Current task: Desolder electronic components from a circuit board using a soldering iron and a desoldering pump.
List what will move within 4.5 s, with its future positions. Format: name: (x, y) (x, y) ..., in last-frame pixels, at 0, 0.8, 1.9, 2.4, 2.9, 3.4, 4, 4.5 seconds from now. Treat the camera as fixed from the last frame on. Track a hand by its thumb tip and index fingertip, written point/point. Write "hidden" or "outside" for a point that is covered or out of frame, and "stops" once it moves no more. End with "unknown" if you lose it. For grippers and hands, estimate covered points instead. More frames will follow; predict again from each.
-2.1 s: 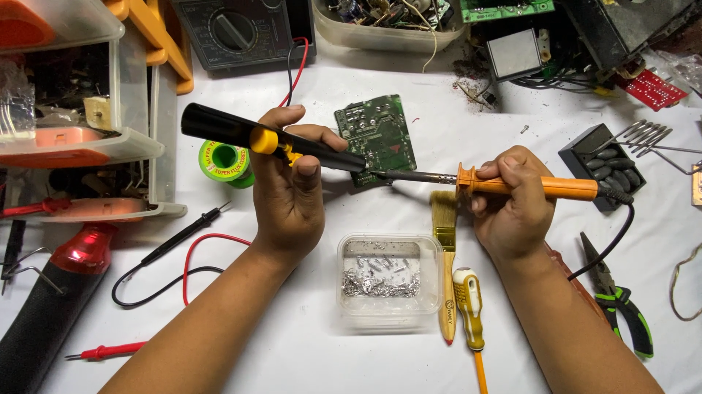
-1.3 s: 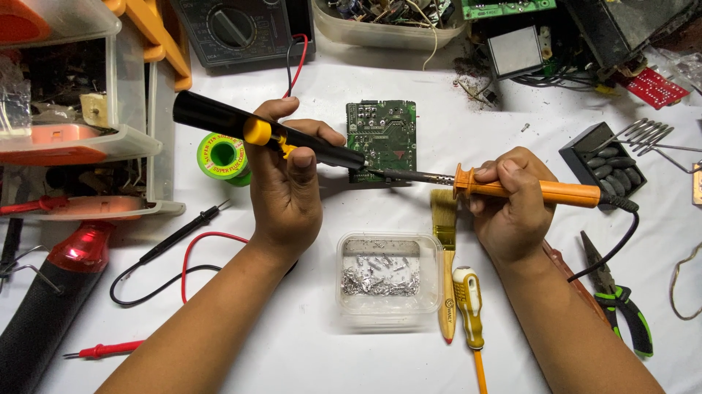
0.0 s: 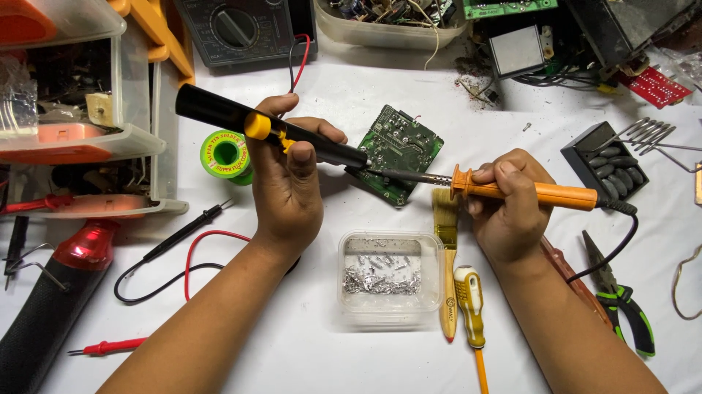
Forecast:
orange soldering iron: (494, 188) (520, 181) (494, 166) (497, 152) (529, 175) (530, 178) (517, 183) (527, 162)
black and yellow desoldering pump: (274, 129) (249, 138) (276, 139) (247, 154) (283, 147) (289, 147) (272, 149) (279, 124)
left hand: (299, 146)/(295, 106) (280, 154)/(270, 113) (303, 160)/(298, 118) (271, 177)/(267, 115) (307, 170)/(307, 131) (316, 168)/(313, 133) (298, 169)/(299, 128) (275, 143)/(293, 113)
right hand: (504, 168)/(486, 183) (565, 164)/(518, 171) (520, 171)/(487, 151) (526, 159)/(498, 139) (568, 159)/(513, 166) (567, 157)/(518, 174) (552, 161)/(502, 177) (566, 160)/(530, 145)

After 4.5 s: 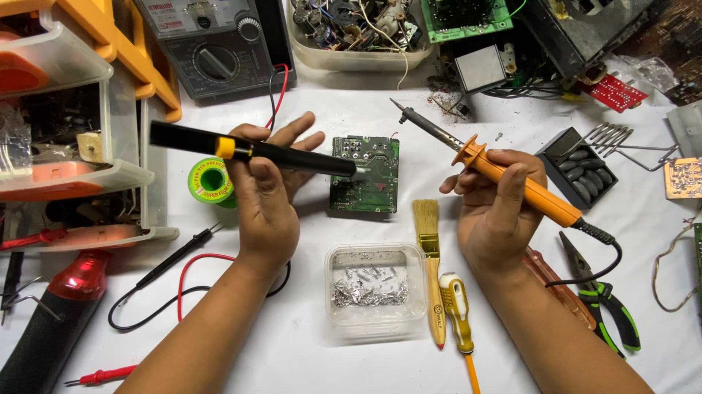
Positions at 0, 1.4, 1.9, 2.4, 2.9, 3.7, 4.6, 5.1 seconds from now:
orange soldering iron: (494, 171) (485, 177) (534, 154) (604, 12) (539, 74) (496, 124) (670, 41) (562, 95)
black and yellow desoldering pump: (257, 151) (232, 113) (241, 128) (238, 130) (231, 130) (243, 129) (236, 126) (235, 126)
left hand: (253, 168)/(271, 140) (259, 131)/(261, 103) (253, 137)/(264, 121) (247, 137)/(259, 119) (240, 139)/(253, 120) (246, 138)/(264, 111) (243, 132)/(256, 114) (241, 132)/(257, 124)
right hand: (527, 168)/(495, 154) (515, 162)/(480, 172) (576, 126)/(531, 143) outside/(583, 1) (603, 25)/(532, 65) (525, 91)/(483, 121) outside/(642, 29) (611, 55)/(551, 88)

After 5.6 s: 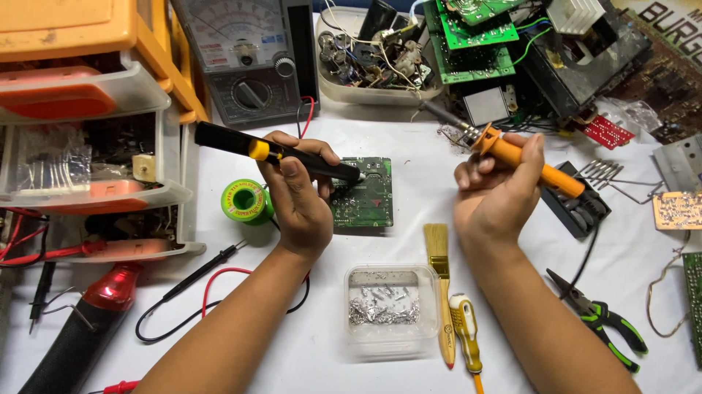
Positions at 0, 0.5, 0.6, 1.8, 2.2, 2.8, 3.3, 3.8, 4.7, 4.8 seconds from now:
orange soldering iron: (507, 151) (517, 154) (512, 154) (495, 180) (492, 181) (490, 194) (490, 200) (488, 201) (487, 211) (488, 209)
black and yellow desoldering pump: (280, 154) (285, 155) (285, 156) (295, 156) stops
left hand: (280, 164)/(297, 147) (290, 166)/(304, 147) (291, 165)/(305, 148) (312, 169)/(317, 150) (313, 168)/(316, 149) (313, 165)/(317, 148) (316, 166)/(319, 148) (311, 165)/(317, 148) stops
right hand: (542, 139)/(508, 138) (544, 122)/(507, 151) (540, 124)/(503, 150) (511, 157)/(491, 176) (508, 160)/(488, 179) (500, 178)/(486, 191) (496, 191)/(484, 196) (496, 190)/(480, 199) (486, 198)/(479, 203) (490, 198)/(481, 204)

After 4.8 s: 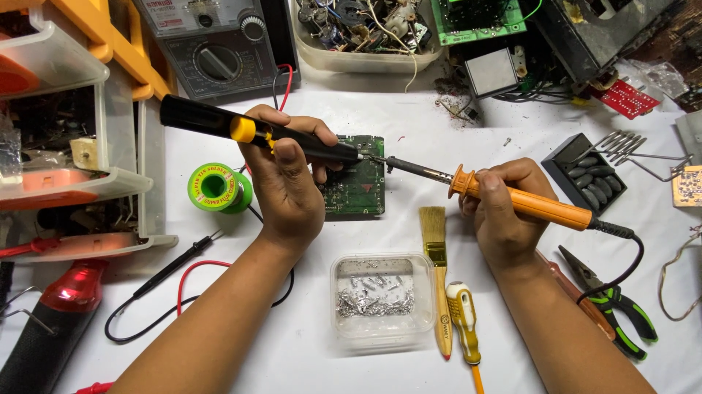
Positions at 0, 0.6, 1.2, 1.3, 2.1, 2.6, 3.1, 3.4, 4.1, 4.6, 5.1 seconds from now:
black and yellow desoldering pump: (261, 132) (262, 132) (262, 131) (263, 132) (263, 133) (269, 139) (276, 142) (281, 145) (274, 150) (253, 112) (329, 305)
left hand: (277, 146)/(287, 125) (278, 144)/(288, 125) (279, 146)/(288, 125) (279, 145)/(288, 123) (278, 147)/(288, 125) (289, 158)/(295, 133) (299, 161)/(304, 135) (307, 164)/(311, 137) (298, 169)/(305, 138) (288, 134)/(281, 74) (232, 329)/(335, 326)
right hand: (493, 179)/(483, 185) (487, 179)/(481, 188) (480, 183)/(477, 197) (477, 185)/(475, 197) (486, 184)/(483, 196) (486, 184)/(483, 195) (485, 184)/(482, 196) (484, 185)/(483, 196) (500, 182)/(495, 194) stops

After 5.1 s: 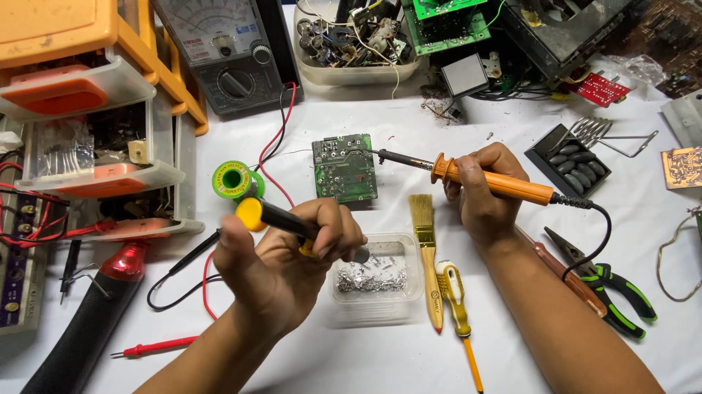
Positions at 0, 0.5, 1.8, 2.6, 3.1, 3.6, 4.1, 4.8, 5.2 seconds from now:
orange soldering iron: (469, 176) (471, 176) (412, 195) (447, 170) (463, 163) (458, 172) (451, 184) (448, 188) (447, 189)
black and yellow desoldering pump: (298, 228) (304, 229) (260, 195) (184, 136) (235, 117) (253, 133) (259, 132) stops
left hand: (227, 222)/(310, 255) (310, 246)/(311, 247) (244, 193)/(250, 179) (171, 136)/(176, 112) (231, 123)/(221, 92) (262, 146)/(259, 111) (273, 145)/(274, 117) (276, 143)/(279, 116) (279, 143)/(279, 117)
right hand: (467, 158)/(470, 175) (466, 158)/(469, 175) (382, 219)/(393, 191) (434, 178)/(433, 162) (469, 165)/(460, 150) (470, 173)/(454, 166) (460, 177)/(446, 180) (456, 184)/(445, 184) (456, 183)/(446, 186)

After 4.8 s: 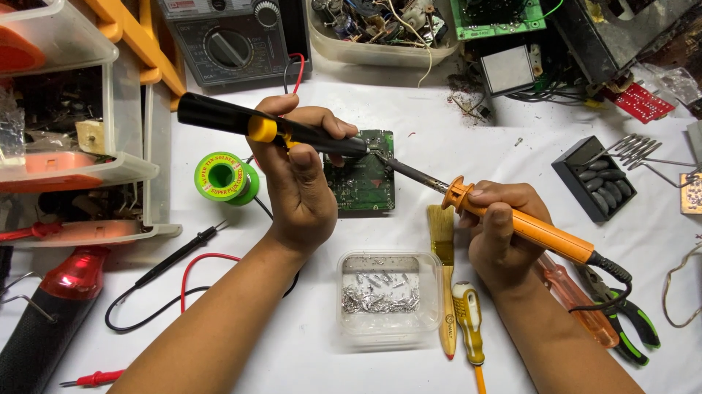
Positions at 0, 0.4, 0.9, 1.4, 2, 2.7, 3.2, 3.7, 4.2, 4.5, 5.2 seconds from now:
orange soldering iron: (486, 209) (485, 210) (482, 213) (480, 220) (472, 234) (473, 232) (474, 231) (473, 231) (475, 229) (474, 229) (490, 222)
left hand: (298, 151)/(297, 108) (301, 150)/(297, 109) (302, 151)/(298, 110) (304, 150)/(300, 109) (305, 153)/(301, 113) (308, 152)/(304, 113) (308, 153)/(304, 112) (309, 154)/(304, 113) (310, 157)/(306, 116) stops
right hand: (502, 208)/(479, 201) (502, 207)/(481, 204) (492, 210)/(476, 205) (485, 217)/(472, 216) (469, 230)/(458, 231) (472, 228)/(462, 229) (473, 227)/(464, 227) (474, 228)/(464, 226) (475, 226)/(464, 224) (474, 226)/(463, 225) (495, 219)/(483, 216)

